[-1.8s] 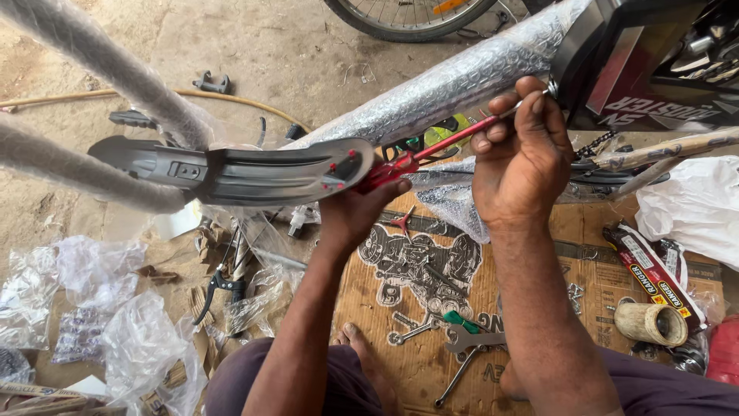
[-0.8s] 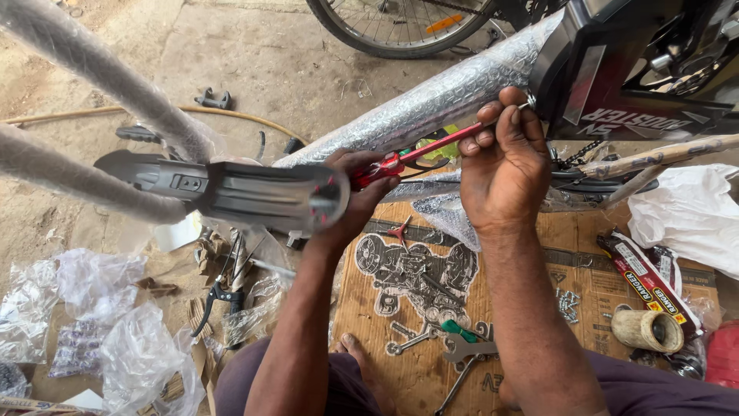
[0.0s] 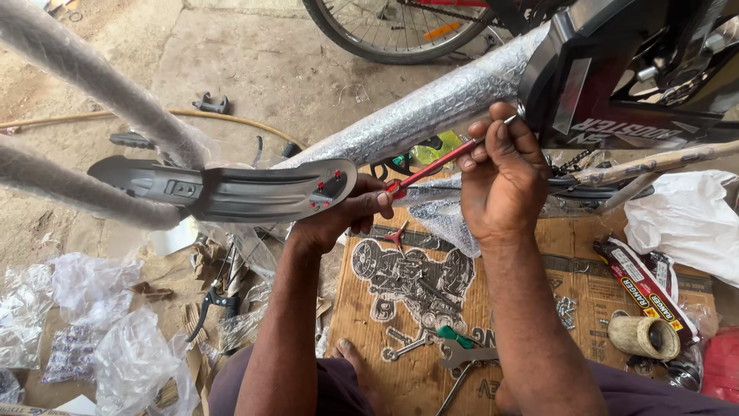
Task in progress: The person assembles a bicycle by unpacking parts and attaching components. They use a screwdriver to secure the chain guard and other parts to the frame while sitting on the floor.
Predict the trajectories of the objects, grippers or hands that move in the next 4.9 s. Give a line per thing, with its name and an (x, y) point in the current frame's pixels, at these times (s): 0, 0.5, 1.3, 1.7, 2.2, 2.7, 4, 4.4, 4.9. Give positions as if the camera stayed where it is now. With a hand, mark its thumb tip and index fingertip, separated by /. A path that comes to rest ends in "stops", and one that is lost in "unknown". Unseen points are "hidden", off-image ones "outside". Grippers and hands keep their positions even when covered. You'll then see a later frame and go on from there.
left hand: (388, 194)/(388, 199) (385, 189)/(387, 198) (388, 195)/(380, 184) (377, 203)/(384, 199) (375, 190)/(384, 189) (374, 191)/(379, 183) (367, 195)/(375, 202) (397, 201)/(386, 191) (360, 195)/(361, 175)
right hand: (502, 126)/(500, 109) (505, 128)/(501, 112) (499, 127)/(491, 116) (501, 126)/(493, 115) (507, 127)/(503, 113) (508, 126)/(500, 111) (383, 218)/(403, 207) (386, 209)/(404, 208) (420, 190)/(422, 179)

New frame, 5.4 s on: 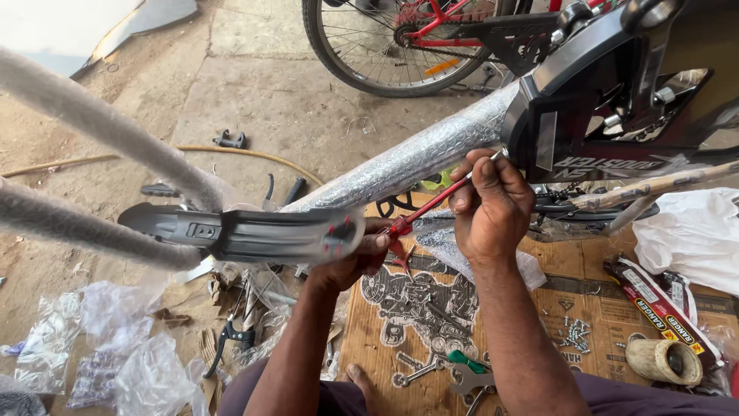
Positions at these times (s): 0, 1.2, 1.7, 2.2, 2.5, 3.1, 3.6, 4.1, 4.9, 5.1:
red-handled screwdriver: (418, 214) (412, 216) (382, 238) outside hidden outside outside outside outside outside
left hand: (383, 234)/(399, 225) (395, 238)/(388, 220) (374, 262)/(364, 252) (536, 232)/(549, 147) outside outside/(738, 38) outside outside outside outside/(730, 93)
right hand: (488, 160)/(475, 158) (392, 243)/(414, 241) (397, 299)/(401, 281) outside/(726, 166) unknown

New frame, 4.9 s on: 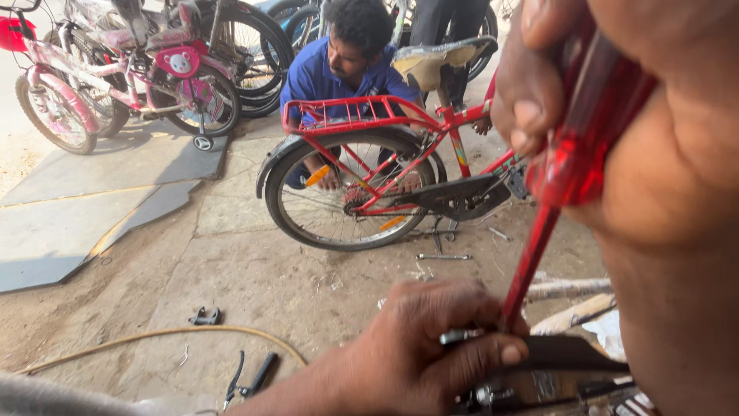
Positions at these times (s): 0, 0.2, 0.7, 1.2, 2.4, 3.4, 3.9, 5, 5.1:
red-handled screwdriver: (560, 185) (550, 193) (577, 189) (595, 203) (611, 208) (559, 180) (538, 235) (539, 226) (546, 185)
left hand: (513, 353)/(507, 335) (514, 360)/(509, 338) (509, 355)/(507, 334) (508, 343)/(508, 325) (499, 340)/(502, 320) (502, 335)/(507, 328) (520, 352)/(514, 330) (514, 337)/(503, 329) (512, 336)/(503, 329)
right hand: (623, 18)/(556, 88) (591, 38)/(555, 80) (628, 53)/(588, 108) outside/(677, 100) unknown

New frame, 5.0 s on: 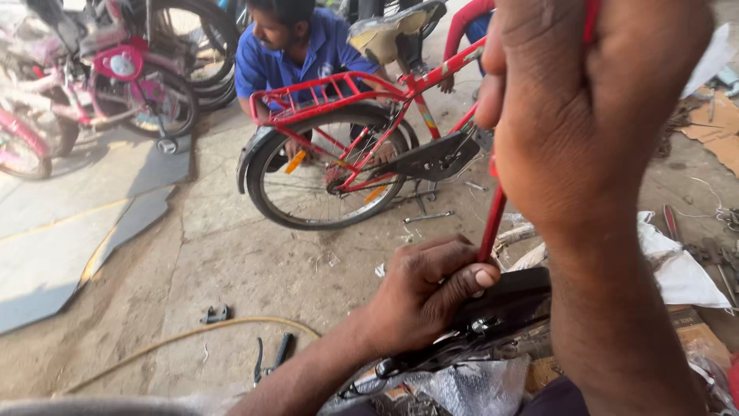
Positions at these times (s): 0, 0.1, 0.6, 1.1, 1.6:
red-handled screwdriver: (499, 191) (499, 158) (508, 72) (499, 217) (459, 52)
right hand: (549, 27)/(517, 53) (545, 41)/(498, 75) (477, 74)/(490, 38) (528, 5)/(459, 40) outside/(421, 16)

